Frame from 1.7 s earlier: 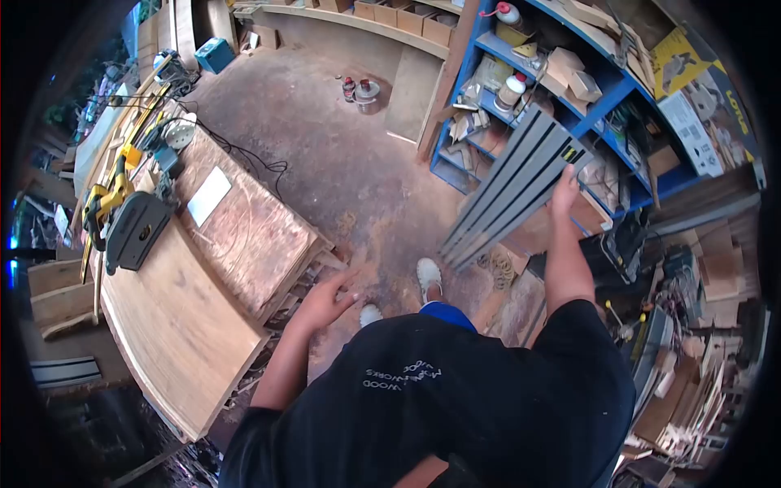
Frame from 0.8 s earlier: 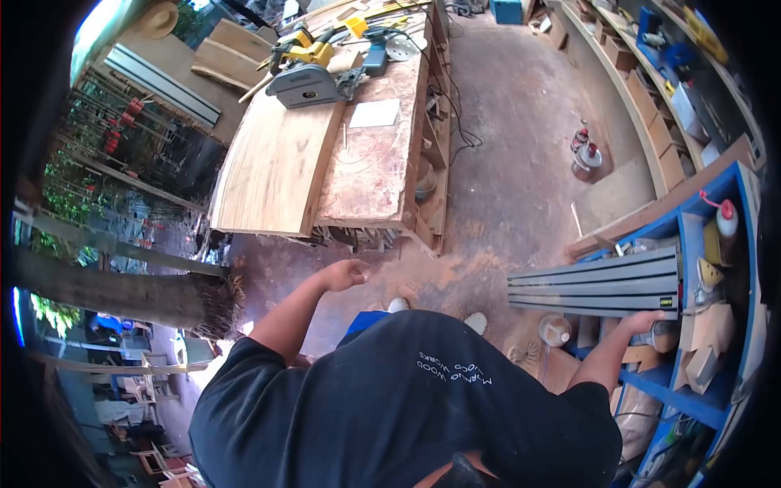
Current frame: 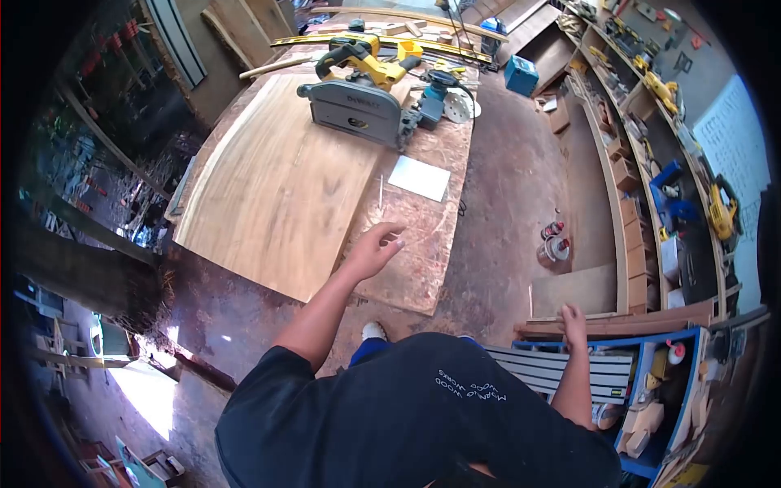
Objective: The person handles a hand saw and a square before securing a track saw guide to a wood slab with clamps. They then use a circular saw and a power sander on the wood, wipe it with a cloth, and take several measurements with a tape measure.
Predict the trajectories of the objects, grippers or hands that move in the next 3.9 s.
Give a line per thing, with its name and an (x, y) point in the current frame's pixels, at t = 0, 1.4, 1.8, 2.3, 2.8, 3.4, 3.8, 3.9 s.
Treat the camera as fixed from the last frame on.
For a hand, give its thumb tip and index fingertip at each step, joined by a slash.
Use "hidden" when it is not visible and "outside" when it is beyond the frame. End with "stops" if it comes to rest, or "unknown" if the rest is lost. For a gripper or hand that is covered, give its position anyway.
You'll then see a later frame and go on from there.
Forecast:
yellow and grey circular saw: (360, 98) (368, 88) (368, 83) (362, 86) (357, 96) stops
yellow-handled bar clamp: hidden (441, 84) (441, 84) (441, 84) (441, 84) (450, 67) (460, 39) (473, 28)
crumpled beige cloth: hidden (457, 72) (457, 72) (457, 72) (457, 72) (457, 72) (485, 64) (501, 53)
left hand: (401, 243)/(402, 227) (348, 42)/(341, 53) (353, 32)/(356, 45) (338, 44)/(344, 51) (326, 57)/(317, 63) (399, 32)/(379, 29) (480, 66)/(469, 58) (487, 66)/(475, 59)
right hand: (564, 307)/(564, 304) (409, 59)/(396, 68) (412, 56)/(399, 63) (409, 58)/(396, 63) (423, 70)/(410, 78) (453, 59)/(450, 58) (478, 43)/(473, 43) (493, 33)/(486, 34)

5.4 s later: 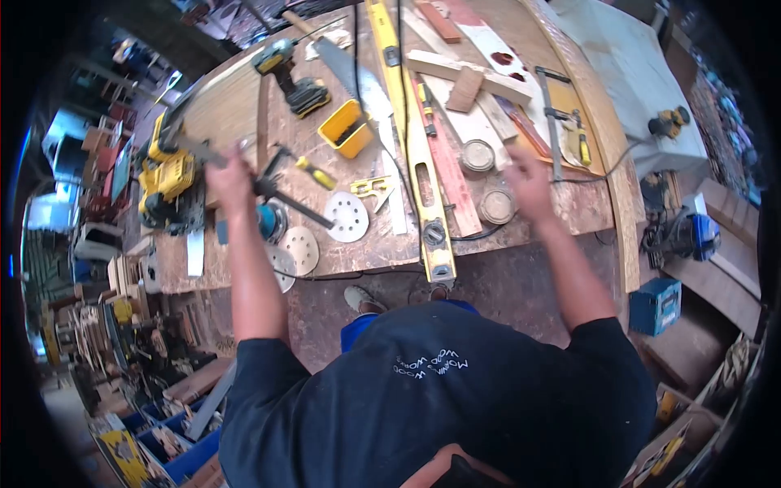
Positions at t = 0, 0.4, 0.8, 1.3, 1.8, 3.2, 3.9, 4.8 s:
yellow-handled bar clamp: (250, 181) (304, 205) (581, 126) (553, 114) (556, 130) stops
yellow screw bin: (345, 128) (345, 128) (345, 128) (337, 137) (351, 130) (382, 137) stops
white sanding disc: (345, 217) (345, 217) (345, 217) (345, 217) (345, 217) (347, 224) (366, 229) (552, 126)
grey sanding disc: (279, 270) (279, 270) (279, 270) (279, 270) (279, 270) (279, 270) (225, 265) hidden
teal and black orbital sander: (269, 222) (269, 222) (269, 222) (269, 222) (269, 222) (269, 222) (269, 222) (301, 258)
left hand: (235, 142)/(234, 153) (330, 216)/(339, 213) (346, 137)/(318, 125) (352, 150)/(343, 162) (373, 148)/(361, 155) (261, 249)/(257, 238) (210, 271)/(215, 268) (291, 286)/(309, 295)
right hand: (504, 167)/(506, 152) (416, 269)/(412, 225) (590, 173)/(588, 181) (575, 104)/(576, 109) (407, 191)/(413, 160) (324, 236)/(331, 224) (317, 241)/(324, 227) (570, 196)/(578, 183)

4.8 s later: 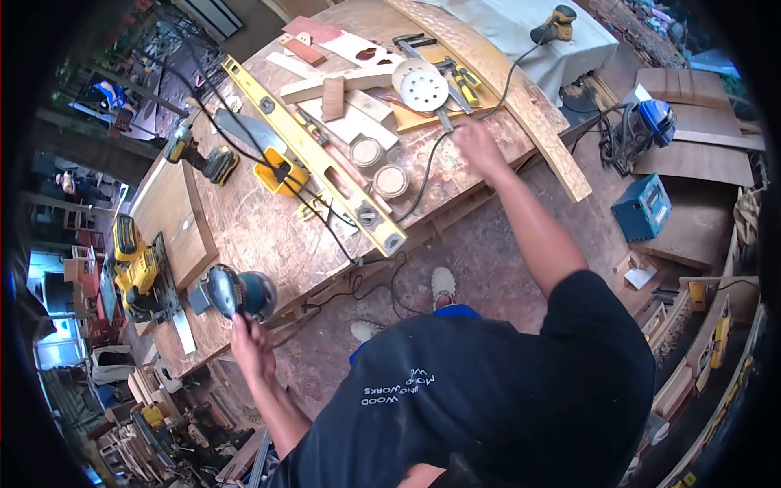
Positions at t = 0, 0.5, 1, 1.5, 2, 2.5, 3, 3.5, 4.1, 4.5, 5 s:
teal and black orbital sander: (237, 293) (498, 139) (479, 126) stops
small blue-grey box: (201, 298) (201, 298) (201, 298) (198, 288) (256, 252) (281, 220) stops
white paper sheet: (184, 332) (184, 332) (184, 332) (184, 332) (184, 332) (184, 332) (187, 333) (173, 353) (247, 272) (269, 271) (267, 275)
wooden pencil: hidden hidden hidden hidden (154, 336) (152, 333) (154, 360) (125, 370) (213, 323) (220, 304) (230, 279)
left hand: (230, 315)/(249, 319) (498, 145)/(503, 160) (450, 203)/(436, 171) (202, 289)/(183, 290) (209, 304)/(215, 298) (163, 328)/(160, 325) (167, 357)/(167, 355) (133, 367)/(133, 366) (232, 319)/(234, 309) (257, 286)/(253, 263) (256, 300)/(249, 277)
right hand: (451, 138)/(461, 123) (562, 164)/(549, 153) (524, 201)/(524, 187) (276, 318)/(266, 300) (254, 273)/(232, 243) (199, 337)/(193, 327) (182, 327)/(182, 320) (164, 349)/(162, 342) (239, 313)/(230, 305) (272, 280)/(264, 273) (257, 269)/(250, 261)

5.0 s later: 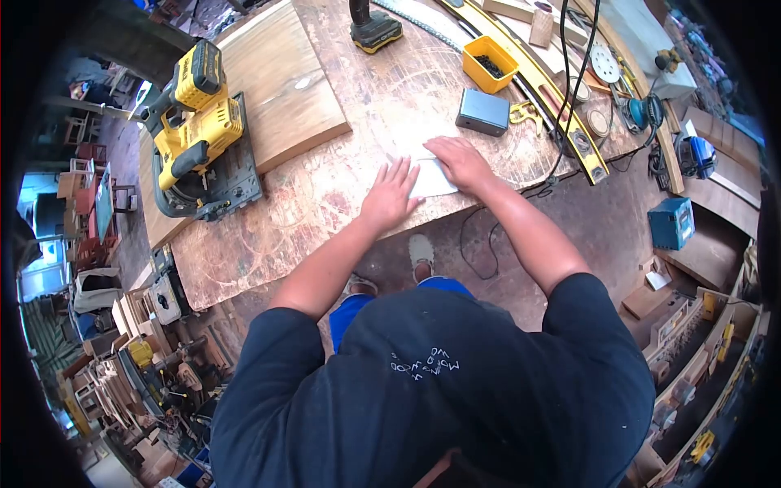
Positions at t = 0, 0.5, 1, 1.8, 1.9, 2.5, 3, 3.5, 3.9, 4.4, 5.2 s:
yellow and grey circular saw: (199, 137) (199, 137) (199, 137) (205, 139) (211, 150) (420, 168) (420, 140) (409, 131) stops
live-edge wood slab: (256, 104) (256, 104) (256, 104) (256, 104) (256, 104) (256, 104) (256, 104) (256, 104) (256, 104) (271, 111) (295, 118)
wooden pencil: (435, 153) (460, 125) (446, 174) hidden hidden hidden hidden hidden hidden hidden hidden
left hand: (422, 196)/(415, 165) (362, 245)/(358, 217) (255, 288)/(243, 275) (210, 287)/(202, 277) (210, 286)/(202, 276) (212, 283)/(204, 273) (214, 283)/(203, 274) (212, 291)/(202, 279) (165, 325)/(159, 317) (139, 297)/(140, 291) (154, 114)/(161, 107)
right hand: (443, 156)/(434, 144) (472, 132)/(470, 129) (347, 171)/(345, 150) (153, 140)/(166, 113) (159, 149)/(175, 106) (353, 156)/(374, 94) (381, 121)/(394, 77) (349, 107)/(370, 68) (165, 231)/(163, 214) (160, 218)/(159, 209) (160, 210)/(165, 205)

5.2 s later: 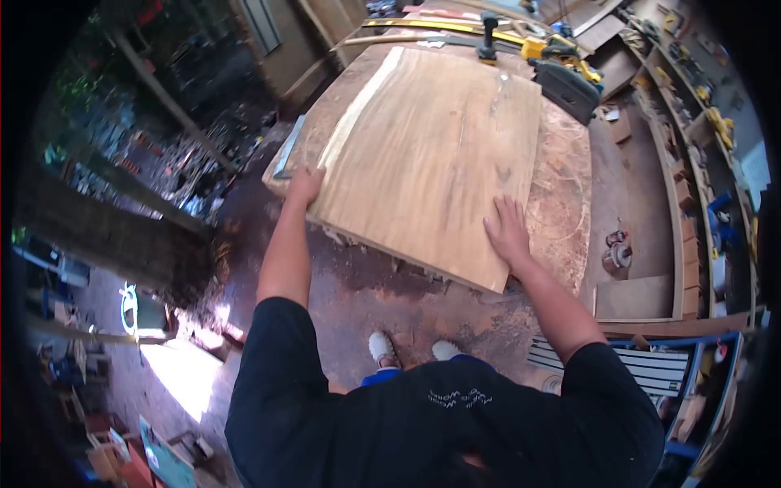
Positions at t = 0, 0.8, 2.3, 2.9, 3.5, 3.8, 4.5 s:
live-edge wood slab: (427, 159) (451, 171) (490, 259) (496, 261) (507, 229) (483, 215) (507, 213)
left hand: (322, 167)/(307, 171) (341, 208)/(328, 216) (449, 350)/(444, 346) (418, 318)/(416, 308) (493, 318)/(482, 313) (510, 323)/(501, 330) (347, 280)/(336, 299)
right hand: (487, 221)/(498, 200) (534, 255)/(549, 237) (619, 264)/(626, 249) (608, 277)/(620, 263) (592, 183)/(591, 171) (581, 165)/(582, 150) (618, 255)/(619, 242)

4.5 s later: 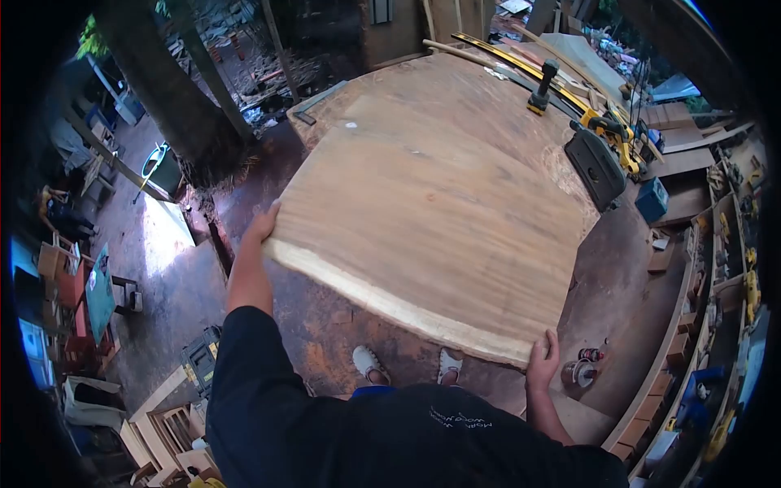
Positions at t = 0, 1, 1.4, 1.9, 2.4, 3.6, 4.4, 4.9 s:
live-edge wood slab: (433, 226) (432, 225) (429, 211) (412, 201) (396, 207) (420, 187) stops
metal try square: (314, 104) (314, 104) (314, 104) (314, 104) (314, 104) (314, 104) (327, 69) (375, 53)
left hand: (277, 202)/(269, 217) (308, 342)/(324, 333) (309, 318)/(323, 308) (313, 288)/(318, 299) (304, 333)/(310, 328) (179, 254)/(180, 252) (272, 71)/(279, 72) (353, 50)/(364, 52)
right hand: (538, 344)/(549, 331) (527, 224)/(532, 212) (512, 215)/(515, 209) (505, 186)/(506, 182) (478, 210)/(493, 202) (300, 119)/(317, 105) (298, 78)/(306, 76) (334, 51)/(346, 49)

